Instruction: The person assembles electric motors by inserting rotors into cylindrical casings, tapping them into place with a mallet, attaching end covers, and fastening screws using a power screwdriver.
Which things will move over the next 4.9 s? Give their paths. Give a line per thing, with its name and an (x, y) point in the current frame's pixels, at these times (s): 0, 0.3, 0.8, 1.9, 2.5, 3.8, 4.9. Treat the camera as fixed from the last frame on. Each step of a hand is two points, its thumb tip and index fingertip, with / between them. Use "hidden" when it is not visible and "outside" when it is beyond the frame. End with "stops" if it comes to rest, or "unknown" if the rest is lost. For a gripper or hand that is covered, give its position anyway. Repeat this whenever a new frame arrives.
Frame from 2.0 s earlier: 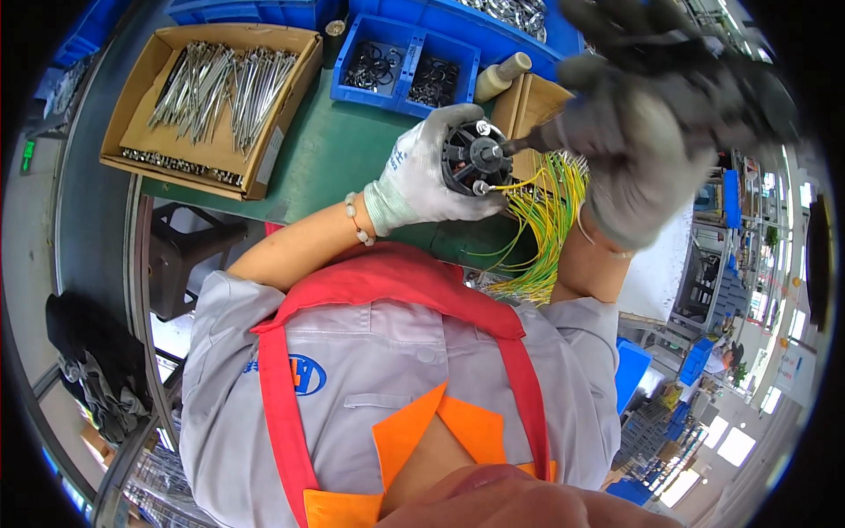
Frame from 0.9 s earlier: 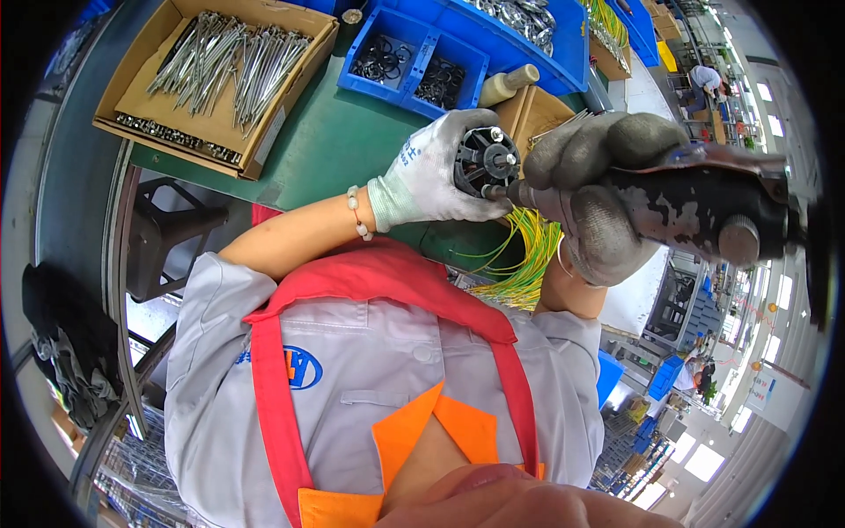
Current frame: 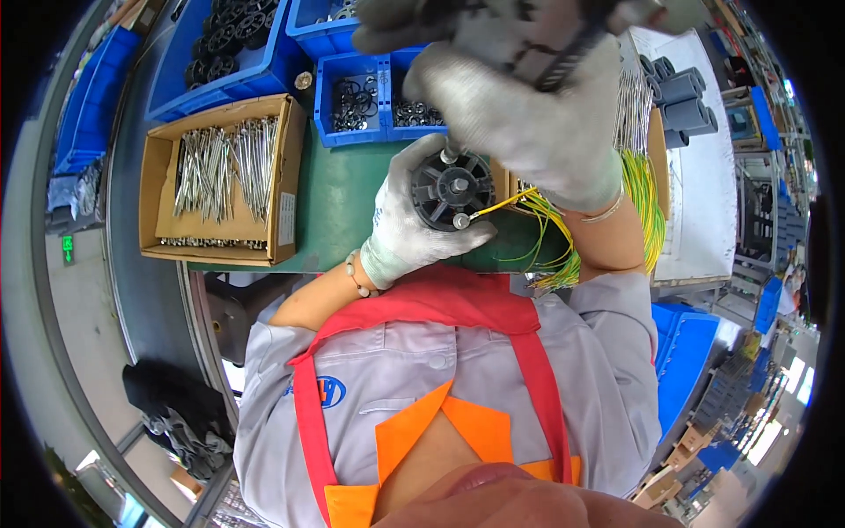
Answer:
power screwdriver: (528, 33) (441, 49) (538, 91) hidden hidden outside outside
assembled gray motor with wire: (452, 190) (438, 202) (438, 179) (439, 153) (361, 158) (155, 292) (138, 278)
left hand: (487, 239)/(439, 145) (469, 233)/(441, 154) (470, 245)/(418, 134) (468, 196)/(474, 146) (350, 105)/(376, 98) (166, 294)/(141, 296) (133, 221)/(127, 216)
right hand: (431, 75)/outside (415, 83)/(392, 57) (522, 86)/outside (574, 121)/outside (410, 246)/(398, 228) (513, 57)/(477, 57) (423, 17)/(412, 7)

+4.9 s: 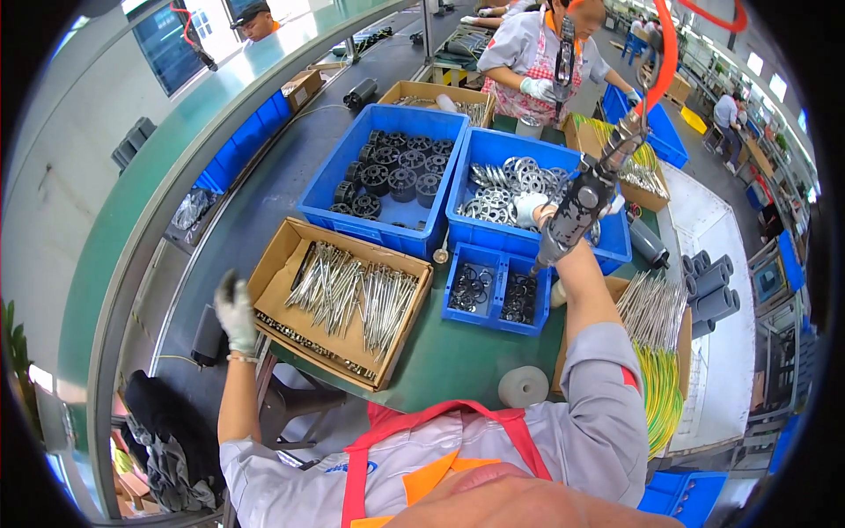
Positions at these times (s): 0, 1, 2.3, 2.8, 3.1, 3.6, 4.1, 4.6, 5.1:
rotor with copper windings: hidden hidden hidden hidden outside outside (699, 486) (547, 420) (553, 427)
left hand: (237, 293)/(229, 284) (464, 281)/(464, 278) (487, 387)/(515, 351) (506, 378)/(509, 338) (510, 386)/(525, 368) (528, 410)/(545, 401) (587, 476)/(607, 461) (558, 445)/(561, 416) (508, 427)/(506, 392)
right hand: (516, 218)/(508, 205) (508, 377)/(516, 356) outside outside outside outside (679, 519)/(664, 521) (563, 447)/(573, 416) (543, 429)/(546, 419)

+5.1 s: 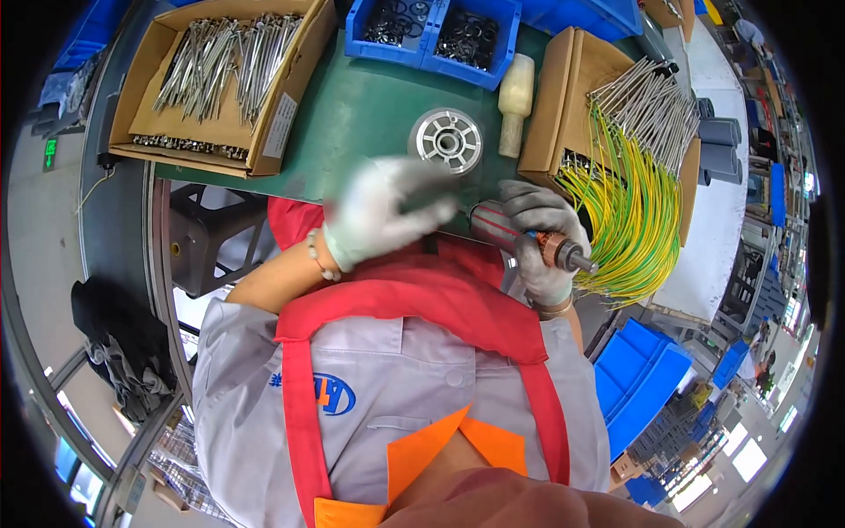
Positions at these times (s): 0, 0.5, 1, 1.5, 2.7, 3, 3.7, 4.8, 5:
silver metal end cover: (448, 141) (448, 141) (436, 150) (448, 146) (404, 134) (394, 131) (304, 120) (441, 140) (441, 140)
rotor with copper windings: (526, 235) (537, 230) (467, 129) (473, 121) (378, 117) (363, 118) (260, 112) (477, 136) (477, 136)
cream plastic mallet-shaped sleeve: (515, 102) (515, 102) (515, 102) hidden (493, 41) (503, 69) stops
gray cylindrical motor casing: hidden hidden hidden hidden hidden hidden hidden (702, 218) (641, 256)
left hand: (455, 222)/(453, 164) (461, 181)/(447, 113) (462, 176)/(450, 110) (462, 171)/(453, 106) (422, 146)/(422, 119) (400, 169)/(385, 91) (351, 45)/(358, 21) (497, 247)/(518, 223) (597, 286)/(660, 192)
right hand: (509, 235)/(517, 218) (531, 230)/(539, 221) (455, 126)/(461, 102) (464, 108)/(467, 74) (543, 111)/(571, 22) (720, 189)/(719, 184) (613, 212)/(608, 217) (714, 246)/(722, 217) (670, 253)/(670, 208)

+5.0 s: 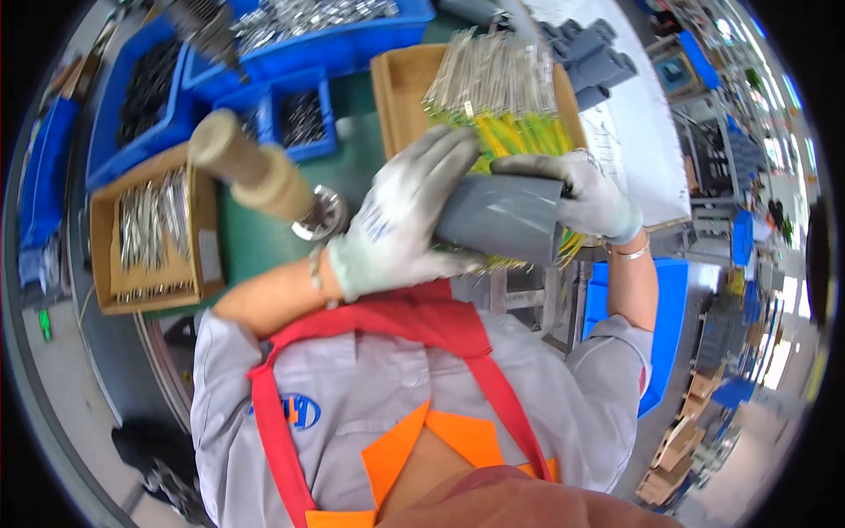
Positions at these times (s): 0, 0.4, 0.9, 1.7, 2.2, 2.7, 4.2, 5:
rotor with copper windings: (309, 209) hidden hidden (326, 208) (330, 214) (311, 210) (287, 205) (287, 205)
cream plastic mallet-shaped sleeve: (253, 172) (253, 172) (253, 172) (318, 32) (346, 84) stops
gray cylindrical motor casing: (499, 218) (277, 398) (168, 169) (314, 207) (320, 214) (305, 211) stops
left hand: (471, 267)/(470, 156) (350, 409)/(362, 252) (286, 248)/(235, 92) (345, 252)/(316, 182) (340, 250)/(313, 187) (336, 248)/(311, 187) (162, 96)/(160, 84) (160, 168)/(139, 135)
right hand: (537, 195)/(511, 157) (381, 165)/(368, 110) (345, 195)/(325, 98) (342, 24)/outside (359, 84)/(361, 39) (326, 252)/(315, 170) (307, 137)/(305, 128) (297, 128)/(298, 126)

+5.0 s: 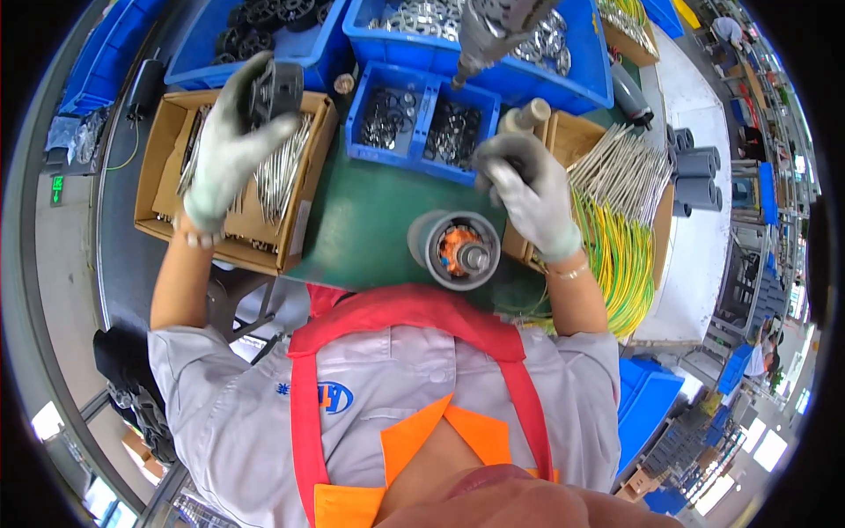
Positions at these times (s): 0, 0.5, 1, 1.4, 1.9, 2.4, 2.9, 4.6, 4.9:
gray cylindrical motor casing: (454, 247) (454, 247) (454, 247) (454, 247) (437, 246) hidden hidden hidden hidden
black spoked end cover: (275, 98) (467, 254) (563, 249) (529, 242) (477, 258) (473, 261) (475, 254) (467, 250) (467, 250)
long steel bolt with washer: hidden hidden hidden hidden hidden hidden hidden (356, 134) (455, 161)
left hand: (297, 118)/(271, 58) (449, 295)/(479, 185) (458, 291)/(465, 195) (459, 286)/(474, 227) (455, 301)/(460, 192) (470, 268)/(479, 235) (468, 257)/(472, 227) (338, 135)/(362, 101) (435, 151)/(464, 120)
right hand: (484, 166)/(480, 159) (488, 310)/(534, 244) (519, 302)/(599, 209) (500, 281)/(554, 210) (459, 302)/(477, 226) (451, 286)/(484, 219) (448, 276)/(497, 206) (613, 178)/(606, 184) (654, 260)/(649, 240)

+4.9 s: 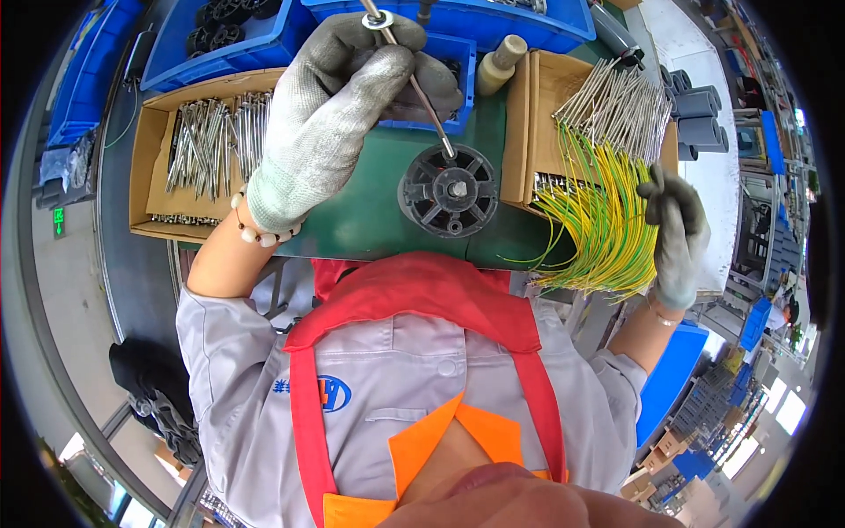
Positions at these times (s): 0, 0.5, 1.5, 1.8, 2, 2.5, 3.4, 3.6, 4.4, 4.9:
power screwdriver: (425, 8) (425, 8) (425, 8) (425, 8) (425, 8) (425, 8) hidden hidden outside (607, 25)
black spoked end cover: (449, 190) (460, 188) (472, 203) (469, 201) (472, 199) (465, 196) (473, 223) (474, 222) (467, 201) (465, 179)
long steel bolt with washer: (409, 77) (460, 150) (473, 162) (473, 157) (475, 156) (466, 157) (466, 161) (467, 161) (469, 162) (464, 142)
long bolt with yellow-green wire: (656, 198) (535, 239) (480, 240) (472, 237) (468, 236) (457, 232) (463, 246) (465, 246) (468, 235) (468, 214)
left hand: (385, 69)/(411, 34) (452, 254)/(464, 129) (451, 256)/(459, 133) (446, 251)/(461, 132) (447, 252)/(464, 134) (485, 252)/(450, 137) (480, 263)/(471, 149) (485, 266)/(471, 152) (492, 247)/(453, 141) (496, 232)/(450, 128)
right hand: (666, 193)/(657, 172) (600, 273)/(586, 238) (491, 264)/(481, 230) (488, 263)/(474, 217) (481, 262)/(462, 225) (482, 253)/(471, 222) (488, 189)/(466, 144) (492, 195)/(466, 154) outside (500, 75)/outside

